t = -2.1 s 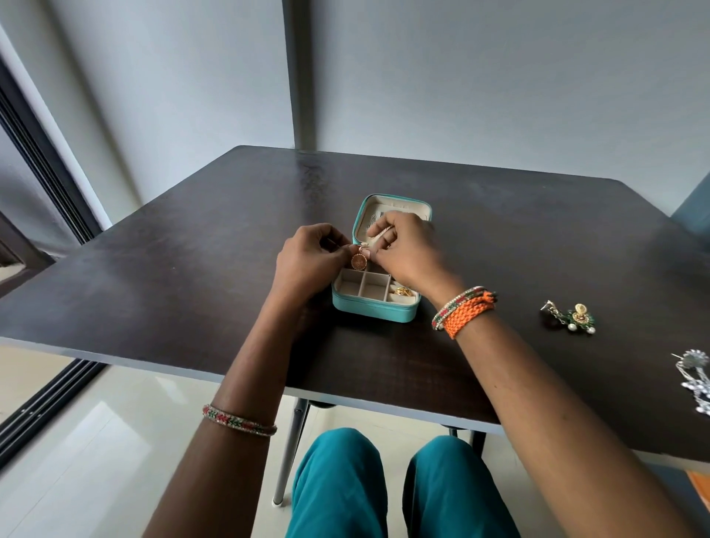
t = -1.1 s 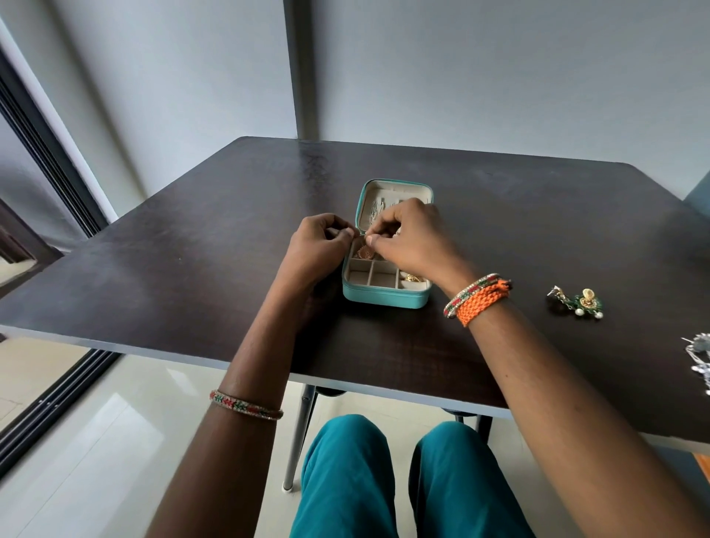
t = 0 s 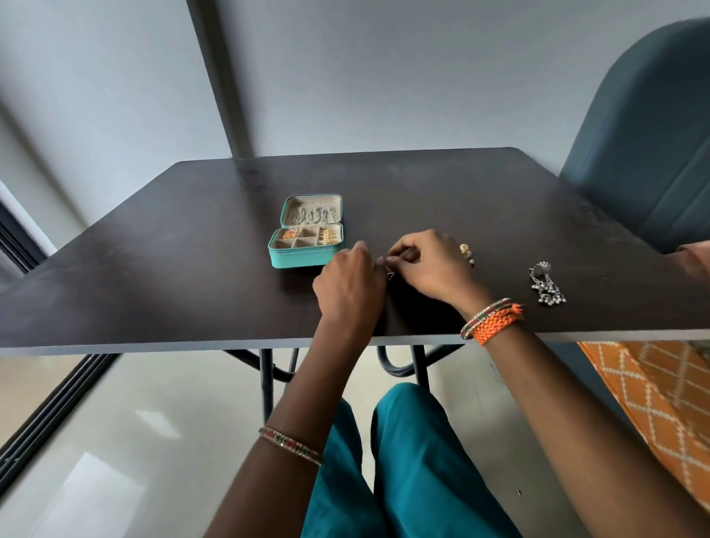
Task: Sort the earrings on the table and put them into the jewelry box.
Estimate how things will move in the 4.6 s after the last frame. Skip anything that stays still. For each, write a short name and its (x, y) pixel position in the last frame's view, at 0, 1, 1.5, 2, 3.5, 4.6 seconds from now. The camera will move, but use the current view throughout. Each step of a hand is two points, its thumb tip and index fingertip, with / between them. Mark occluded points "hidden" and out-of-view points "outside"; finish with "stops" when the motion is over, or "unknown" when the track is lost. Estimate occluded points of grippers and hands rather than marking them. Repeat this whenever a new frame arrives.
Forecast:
small crystal drop earring: (387, 273) (391, 259) (385, 263) (374, 277) (287, 255) hidden
small crystal drop earring: (392, 271) (403, 248) (404, 264) (398, 276) (298, 252) hidden
left hand: (377, 254)/(363, 259) (386, 247)/(397, 238) (379, 259)/(392, 236) (362, 279)/(376, 256) (286, 252)/(288, 242) (329, 209)/(331, 235)
right hand: (388, 260)/(385, 259) (410, 240)/(407, 239) (406, 246)/(394, 241) (405, 272)/(376, 260) (295, 246)/(294, 236) (379, 215)/(377, 215)

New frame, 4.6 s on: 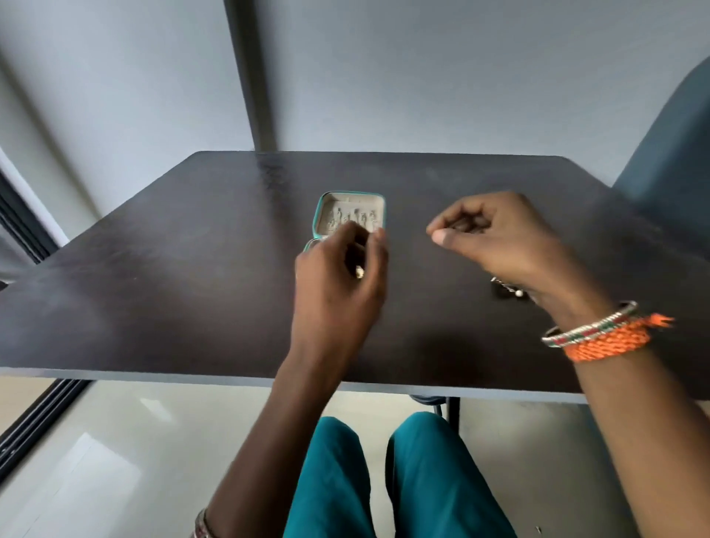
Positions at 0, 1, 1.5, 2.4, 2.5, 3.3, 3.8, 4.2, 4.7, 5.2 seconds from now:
green and gold earring: (503, 287) (509, 285) (522, 318) (457, 354) (456, 354) (361, 227) (353, 242) (344, 252) hidden hidden
green and gold earring: (519, 292) (530, 282) (553, 312) (487, 352) (486, 356) (390, 220) (392, 231) (390, 233) (383, 234) (338, 248)
left hand: (387, 229)/(385, 259) (509, 270)/(510, 270) (510, 305)/(533, 293) (435, 347)/(478, 330) (429, 349)/(477, 330) (348, 227)/(361, 221) (349, 238)/(358, 230) (342, 247)/(352, 240) (346, 245)/(343, 227) (309, 239)/(316, 225)
right hand: (438, 235)/(437, 235) (515, 273)/(520, 273) (545, 297)/(529, 276) (500, 324)/(471, 323) (499, 327)/(469, 325) (393, 221)/(392, 212) (397, 228)/(398, 221) (396, 230)/(398, 223) (383, 232)/(387, 222) (332, 253)/(338, 244)

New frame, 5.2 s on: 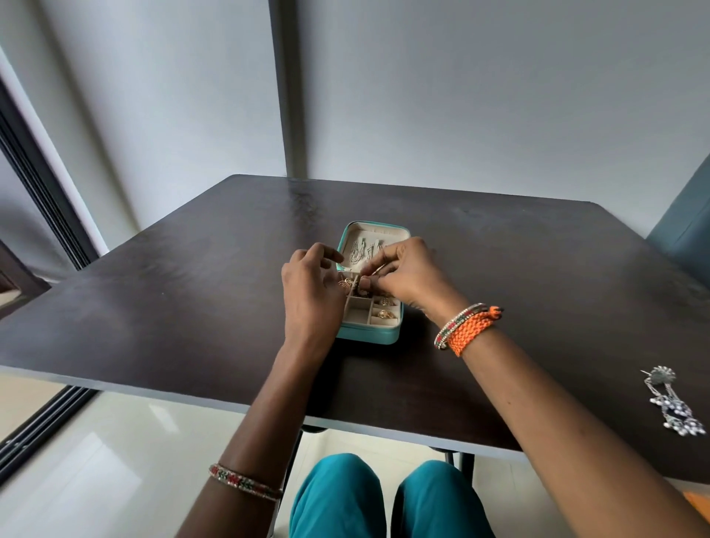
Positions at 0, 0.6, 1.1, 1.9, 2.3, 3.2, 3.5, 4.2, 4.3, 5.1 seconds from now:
green and gold earring: (357, 282) (365, 283) (370, 288) stops
silver dangling earring: (667, 404) (667, 404) (667, 402) (667, 398) (679, 389) (471, 379) (470, 382) (377, 281) (373, 281) (367, 313)
silver dangling earring: (674, 399) (674, 399) (681, 399) (692, 399) outside (513, 380) (510, 382) (406, 270) (399, 279) (402, 304)
left hand: (329, 270)/(338, 257) (333, 268)/(329, 262) (533, 320)/(535, 311) (653, 359)/(645, 359) (661, 337)/(671, 333) (442, 323)/(470, 331) (443, 333)/(468, 333) (375, 258)/(380, 248) (373, 256)/(377, 248) (370, 290)/(369, 300)
right hand: (350, 286)/(357, 278) (370, 271)/(363, 273) (575, 313)/(568, 315) (669, 359)/(678, 368) (704, 338)/outside (509, 363)/(489, 317) (511, 371)/(487, 319) (406, 248)/(399, 238) (403, 256)/(393, 247) (405, 288)/(399, 275)

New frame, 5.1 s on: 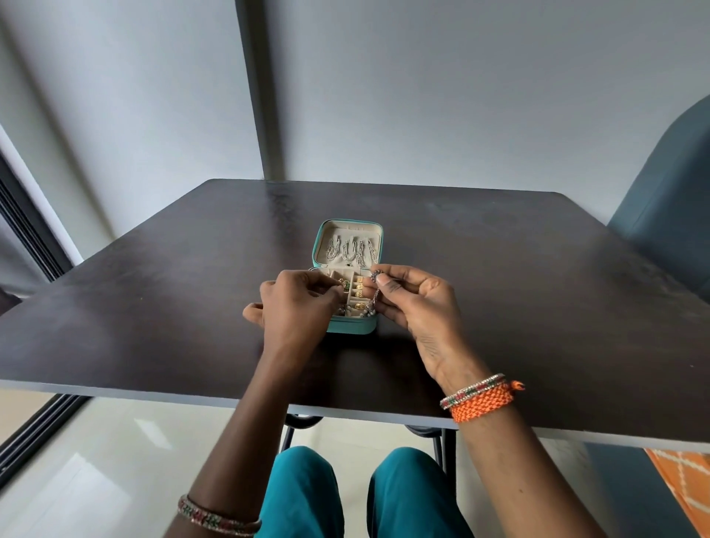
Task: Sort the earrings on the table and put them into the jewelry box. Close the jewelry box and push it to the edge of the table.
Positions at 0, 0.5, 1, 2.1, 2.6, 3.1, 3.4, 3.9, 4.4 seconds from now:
teal jewelry box: (347, 281) (347, 281) (347, 281) (347, 281) (347, 281) (354, 272) (355, 283) (356, 294) (355, 295)
silver dangling earring: (373, 293) (372, 295) (369, 291) (328, 304) (343, 309) (343, 309) (343, 309) hidden hidden
left hand: (345, 283)/(344, 293) (327, 276)/(334, 276) (322, 285)/(322, 273) (300, 297)/(309, 284) (297, 299)/(311, 288) (298, 291)/(312, 281) (285, 260)/(301, 238) (315, 277)/(326, 270) (320, 274)/(337, 273)
right hand: (378, 279)/(371, 267) (378, 281)/(371, 269) (371, 277)/(366, 269) (334, 298)/(337, 299) (367, 244)/(375, 244) (378, 231)/(380, 219) (384, 260)/(384, 232) (413, 297)/(388, 281) (353, 324)/(360, 273)

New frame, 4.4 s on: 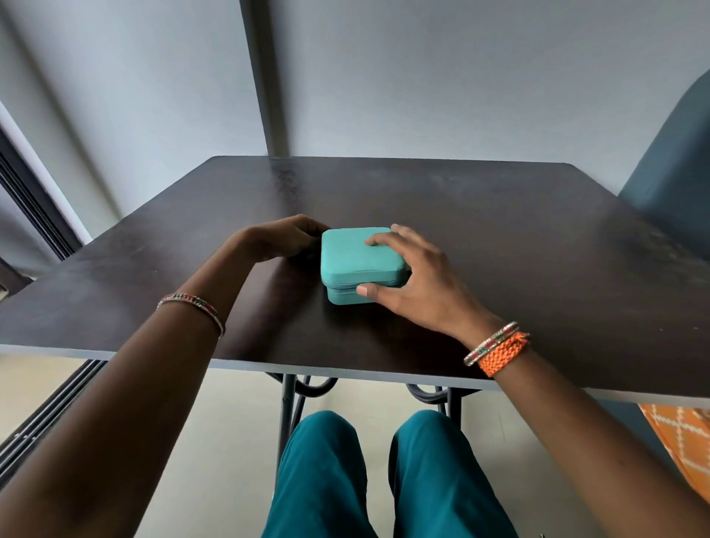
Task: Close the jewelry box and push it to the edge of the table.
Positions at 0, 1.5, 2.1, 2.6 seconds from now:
left hand: (328, 246)/(344, 245) (355, 266)/(345, 256) (356, 272)/(349, 261) (338, 257)/(309, 244)
right hand: (362, 292)/(368, 243) (398, 294)/(406, 302) (398, 231)/(396, 233) (401, 240)/(406, 267)

